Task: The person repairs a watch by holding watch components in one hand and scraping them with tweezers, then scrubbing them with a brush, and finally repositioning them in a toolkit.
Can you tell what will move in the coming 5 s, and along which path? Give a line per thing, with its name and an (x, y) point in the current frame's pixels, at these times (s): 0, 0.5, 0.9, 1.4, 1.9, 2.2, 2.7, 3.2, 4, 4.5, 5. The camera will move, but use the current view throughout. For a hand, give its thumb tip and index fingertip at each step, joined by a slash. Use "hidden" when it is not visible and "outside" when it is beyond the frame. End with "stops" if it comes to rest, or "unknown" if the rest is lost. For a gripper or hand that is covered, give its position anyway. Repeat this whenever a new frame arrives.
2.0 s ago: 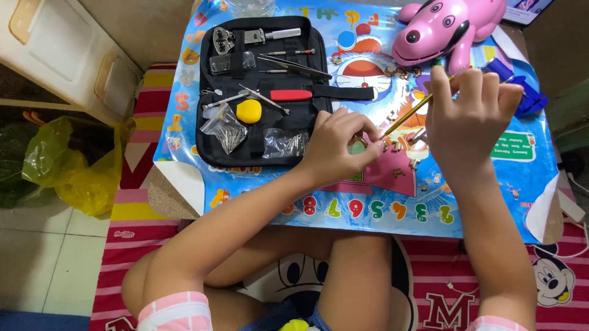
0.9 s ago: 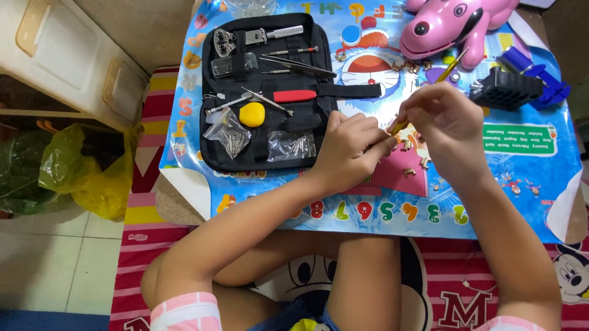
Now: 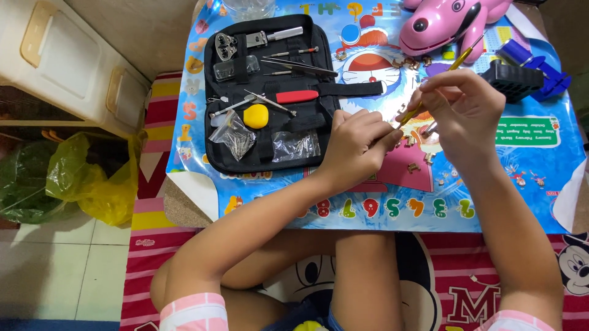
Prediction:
yellow spring bar tool: (440, 81) (490, 79) (459, 100) (452, 99) (453, 102) (460, 119) (453, 119) (450, 117) (446, 114) stops
left hand: (400, 133)/(394, 144) (385, 127)/(389, 140) (383, 125)/(390, 136) (390, 130)/(398, 140) (392, 133)/(399, 141) (384, 125)/(395, 136) stops
right hand: (418, 95)/(427, 88) (453, 97)/(469, 92) (426, 118)/(439, 111) (427, 116)/(439, 108) (429, 118)/(442, 109) (410, 133)/(432, 126) (408, 132)/(429, 128) (405, 131)/(426, 128) (411, 127)/(423, 125) stops

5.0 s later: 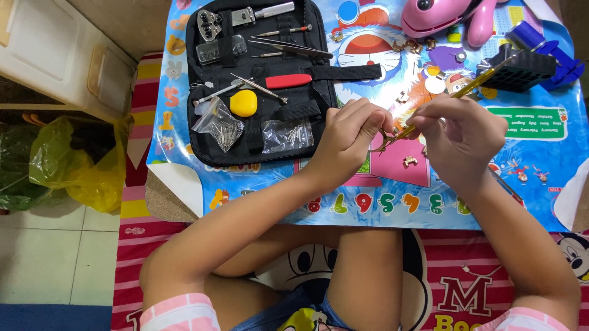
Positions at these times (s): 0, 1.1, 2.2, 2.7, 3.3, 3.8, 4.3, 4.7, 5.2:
yellow spring bar tool: (448, 99) (446, 103) (462, 102) (470, 96) (490, 99) (498, 109) (484, 115) (469, 122) (380, 45)
gold watch case: (378, 141) (378, 140) (377, 138) (382, 143) (401, 135) (399, 133) (397, 132) hidden hidden
left hand: (385, 118)/(390, 134) (384, 118)/(389, 133) (383, 119)/(391, 130) (389, 129)/(394, 134) (398, 146)/(403, 135) (397, 137)/(403, 128) (396, 135)/(400, 137) (396, 126)/(398, 131) (409, 159)/(412, 140)
right hand: (408, 115)/(423, 113) (403, 117)/(419, 115) (415, 107)/(433, 104) (439, 95)/(459, 92) (441, 111)/(460, 102) (426, 114)/(450, 109) (415, 116)/(435, 114) (411, 112)/(416, 118) (409, 30)/(414, 15)

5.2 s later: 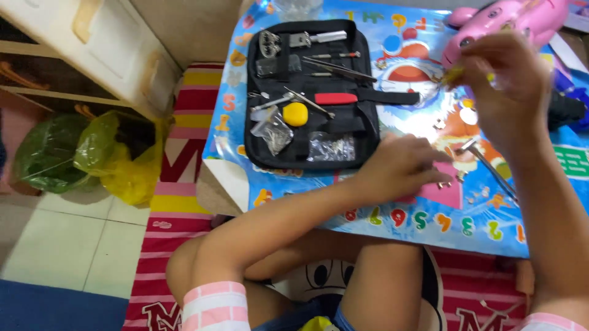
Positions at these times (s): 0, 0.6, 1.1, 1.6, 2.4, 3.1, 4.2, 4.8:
yellow spring bar tool: (460, 74) (272, 52) (267, 90) (295, 95) stops
silver metal pin tool: (309, 102) (309, 102) (309, 102) hidden hidden hidden (546, 144) (542, 143)
left hand: (444, 181)/(447, 164) (431, 189)/(430, 186) (428, 185)/(420, 185) (425, 189)/(420, 181) (424, 193)/(425, 180) (428, 183)/(422, 186) (442, 165)/(452, 143) (445, 167)/(456, 151)
right hand: (456, 67)/(463, 55) (286, 67)/(245, 23) (297, 96)/(274, 86) (285, 90)/(283, 83) (327, 97)/(327, 94) (336, 106)/(343, 98) (532, 148)/(483, 147) (521, 148)/(478, 158)

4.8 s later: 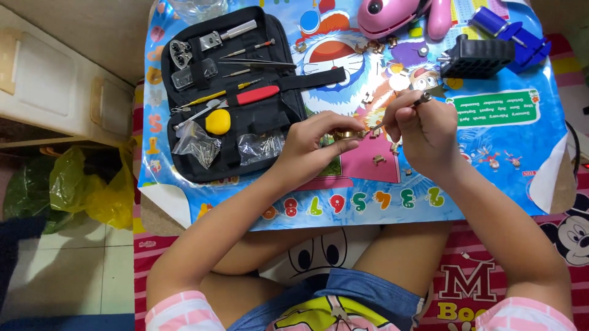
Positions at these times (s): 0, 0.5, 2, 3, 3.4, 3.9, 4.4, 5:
gold watch case: (346, 134) (345, 132) (346, 133) (341, 140) (331, 136) (334, 140) (331, 137) (327, 129)
silver metal pin tool: (400, 112) (396, 110) (393, 111) (391, 108) (388, 115) (383, 112) (386, 115) (378, 118)
left hand: (358, 142)/(363, 124) (357, 140)/(362, 124) (356, 139)/(363, 124) (352, 145)/(353, 131) (341, 134)/(342, 123) (343, 139)/(342, 127) (339, 132)/(339, 121) (330, 123)/(330, 115)
right hand: (410, 112)/(385, 127) (405, 111)/(382, 122) (399, 110)/(379, 121) (397, 94)/(379, 117) (391, 109)/(372, 125) (392, 102)/(372, 121) (394, 111)/(371, 127) (389, 114)/(367, 127)

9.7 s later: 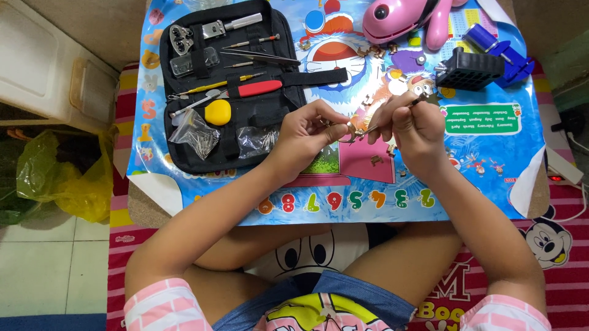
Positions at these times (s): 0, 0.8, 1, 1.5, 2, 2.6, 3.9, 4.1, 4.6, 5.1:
gold watch case: (343, 131) (344, 131) (344, 131) (337, 122) (335, 115) (335, 117) (351, 128) (348, 123) (339, 116) (344, 122)
silver metal pin tool: (391, 118) (390, 117) (389, 118) (387, 106) (393, 128) (380, 145) (409, 115) (405, 115) (407, 135) (425, 108)
left hand: (348, 128)/(348, 117) (347, 128)/(348, 118) (347, 128)/(348, 118) (337, 114)/(338, 107) (329, 106)/(331, 98) (333, 107)/(335, 100) (357, 139)/(365, 130) (350, 126)/(360, 130) (338, 116)/(342, 134) (346, 123)/(345, 138)
right hand: (406, 110)/(380, 127) (405, 109)/(378, 127) (404, 108)/(378, 128) (362, 128)/(371, 109) (348, 130)/(381, 137) (344, 134)/(375, 139) (371, 118)/(404, 128) (362, 125)/(399, 128) (380, 130)/(403, 143) (405, 122)/(418, 125)

